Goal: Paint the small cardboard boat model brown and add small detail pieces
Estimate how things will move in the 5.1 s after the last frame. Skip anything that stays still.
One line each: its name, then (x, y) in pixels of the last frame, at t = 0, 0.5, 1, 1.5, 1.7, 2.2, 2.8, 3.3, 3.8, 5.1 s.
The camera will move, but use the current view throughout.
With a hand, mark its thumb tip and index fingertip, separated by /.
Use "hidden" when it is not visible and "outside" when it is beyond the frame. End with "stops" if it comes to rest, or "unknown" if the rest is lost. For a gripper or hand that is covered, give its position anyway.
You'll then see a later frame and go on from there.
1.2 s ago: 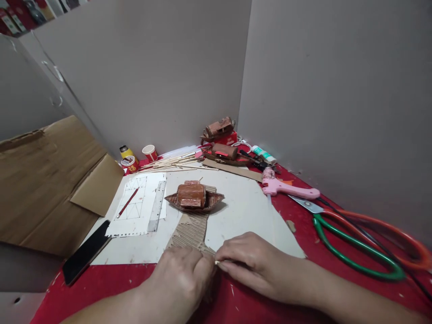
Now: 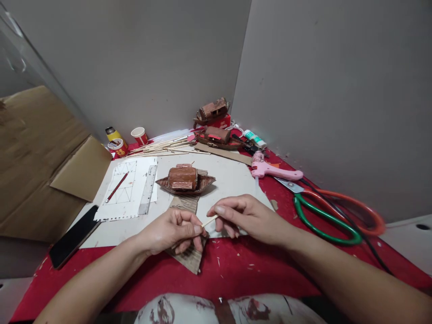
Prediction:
medium-length wooden stick: (205, 224) (203, 229) (204, 224) (207, 220) (207, 221) (209, 215) (217, 206) (202, 199) (177, 188) (178, 234)
short wooden stick piece: (213, 218) (220, 220) hidden hidden hidden hidden (220, 207) (292, 271) (223, 201) (226, 205)
left hand: (208, 227)/(204, 237) (206, 232)/(201, 242) (208, 227)/(204, 242) (201, 229)/(202, 238) (200, 228)/(203, 239) (200, 220)/(205, 234) (207, 212)/(214, 220) (186, 159)/(187, 171) (178, 167)/(174, 170) (179, 237)/(187, 240)
right hand: (213, 210)/(210, 223) (220, 194)/(210, 205) (211, 227)/(207, 231) (213, 226)/(214, 236) (212, 225)/(217, 236) (216, 219)/(219, 227) (222, 208)/(223, 214) (287, 247)/(278, 264) (223, 202)/(222, 206) (314, 188)/(311, 179)

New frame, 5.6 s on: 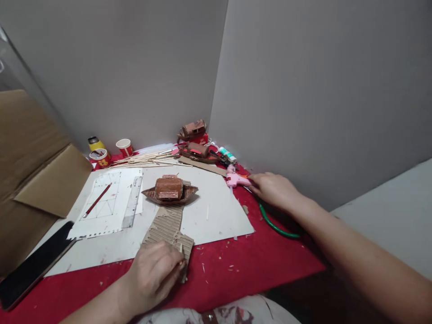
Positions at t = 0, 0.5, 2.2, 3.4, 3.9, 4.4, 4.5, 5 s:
pink hot glue gun: (236, 179) (276, 144) (279, 227) (298, 215) (259, 182) (249, 170) (263, 165) (275, 166)
medium-length wooden stick: (181, 249) (164, 242) (144, 227) hidden hidden (122, 232) stops
left hand: (174, 264)/(188, 263) (165, 246)/(170, 247) (164, 222)/(159, 229) (167, 220)/(173, 230) (125, 217)/(131, 213) (114, 210)/(116, 206) (112, 202)/(111, 198) (134, 199)/(134, 195)
right hand: (248, 184)/(248, 185) (274, 165)/(257, 169) (257, 240)/(252, 247) (262, 220)/(253, 221) (235, 189)/(234, 196) (233, 171)/(232, 187) (243, 169)/(239, 185) (248, 168)/(241, 180)

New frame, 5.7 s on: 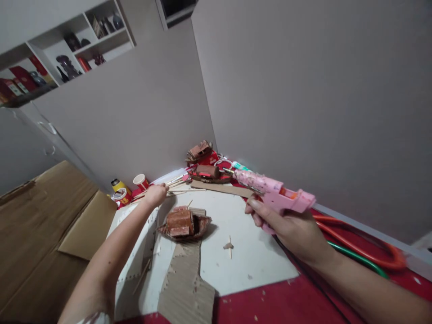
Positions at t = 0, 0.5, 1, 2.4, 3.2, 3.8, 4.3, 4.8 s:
pink hot glue gun: (275, 195) (268, 197) (265, 196) (345, 245) hidden hidden (321, 322) (311, 272)
long wooden skewer: hidden hidden (176, 183) (269, 269) outside outside outside outside
right hand: (249, 199)/(251, 214) (245, 202)/(248, 215) (243, 201)/(247, 216) (273, 232)/(254, 216) outside/(253, 282) (313, 304)/(280, 262) (272, 286)/(260, 273) (267, 273)/(268, 274)

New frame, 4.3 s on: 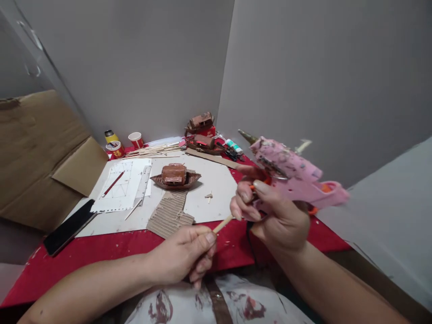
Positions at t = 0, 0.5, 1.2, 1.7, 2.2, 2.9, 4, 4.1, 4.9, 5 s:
pink hot glue gun: (294, 176) (291, 171) (262, 164) (294, 194) (235, 179) (239, 185) stops
long wooden skewer: (236, 214) (240, 214) (221, 200) (194, 197) (166, 185) (154, 192) (159, 194) (160, 196) (162, 199) (164, 201)
left hand: (222, 234)/(212, 256) (162, 162)/(165, 163) (218, 225)/(220, 242) (179, 238)/(183, 250) (171, 221)/(175, 225) (180, 208)/(183, 212) (181, 220)/(179, 226) (183, 222)/(181, 229) (186, 228)/(184, 234) (187, 228)/(185, 234)
right hand: (262, 176)/(249, 180) (251, 184)/(248, 188) (233, 169)/(222, 167) (256, 191)/(244, 183) (238, 185)/(238, 180) (190, 227)/(190, 237) (184, 243)/(190, 257) (185, 243)/(192, 257) (189, 247)/(191, 261) (190, 249)/(192, 262)

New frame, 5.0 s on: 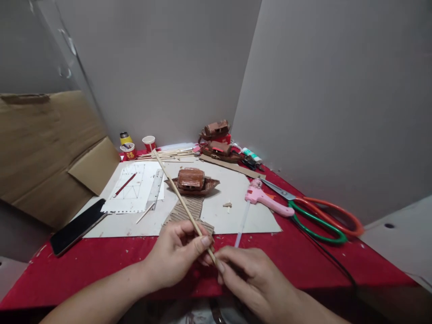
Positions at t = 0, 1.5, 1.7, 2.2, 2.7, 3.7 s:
long wooden skewer: (184, 203) (265, 245) (261, 244) (279, 248) (284, 261) (268, 268)
left hand: (216, 237)/(210, 244) (230, 262)/(234, 278) (220, 262)/(226, 278) (229, 272)/(250, 267) (198, 267)/(225, 255) (218, 264)/(223, 272)
right hand: (215, 263)/(217, 281) (282, 218)/(279, 250) (274, 226)/(292, 253) (271, 225)/(295, 247) (269, 238)/(286, 267) (270, 270)/(292, 291)

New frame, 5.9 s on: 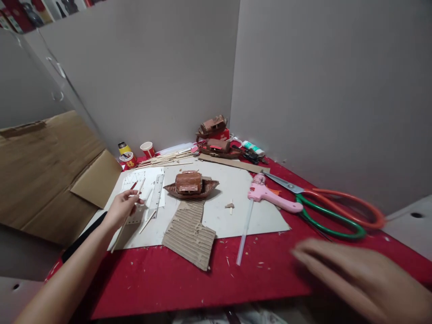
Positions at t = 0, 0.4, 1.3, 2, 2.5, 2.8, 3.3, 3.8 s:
pink hot glue gun: (267, 193) (259, 189) hidden (268, 165) (272, 160) (284, 157) (286, 157) (288, 158)
short wooden stick piece: (231, 209) (231, 209) (231, 209) (231, 209) (231, 209) (231, 209) (231, 209) (244, 211)
long wooden skewer: (128, 216) (138, 202) stops
left hand: (144, 193)/(140, 195) (144, 191)/(142, 186) (174, 175)/(172, 178) (159, 182)/(167, 184) (197, 247)/(195, 219) (198, 248)/(199, 224) (237, 215)/(230, 217) (227, 218)/(230, 218)

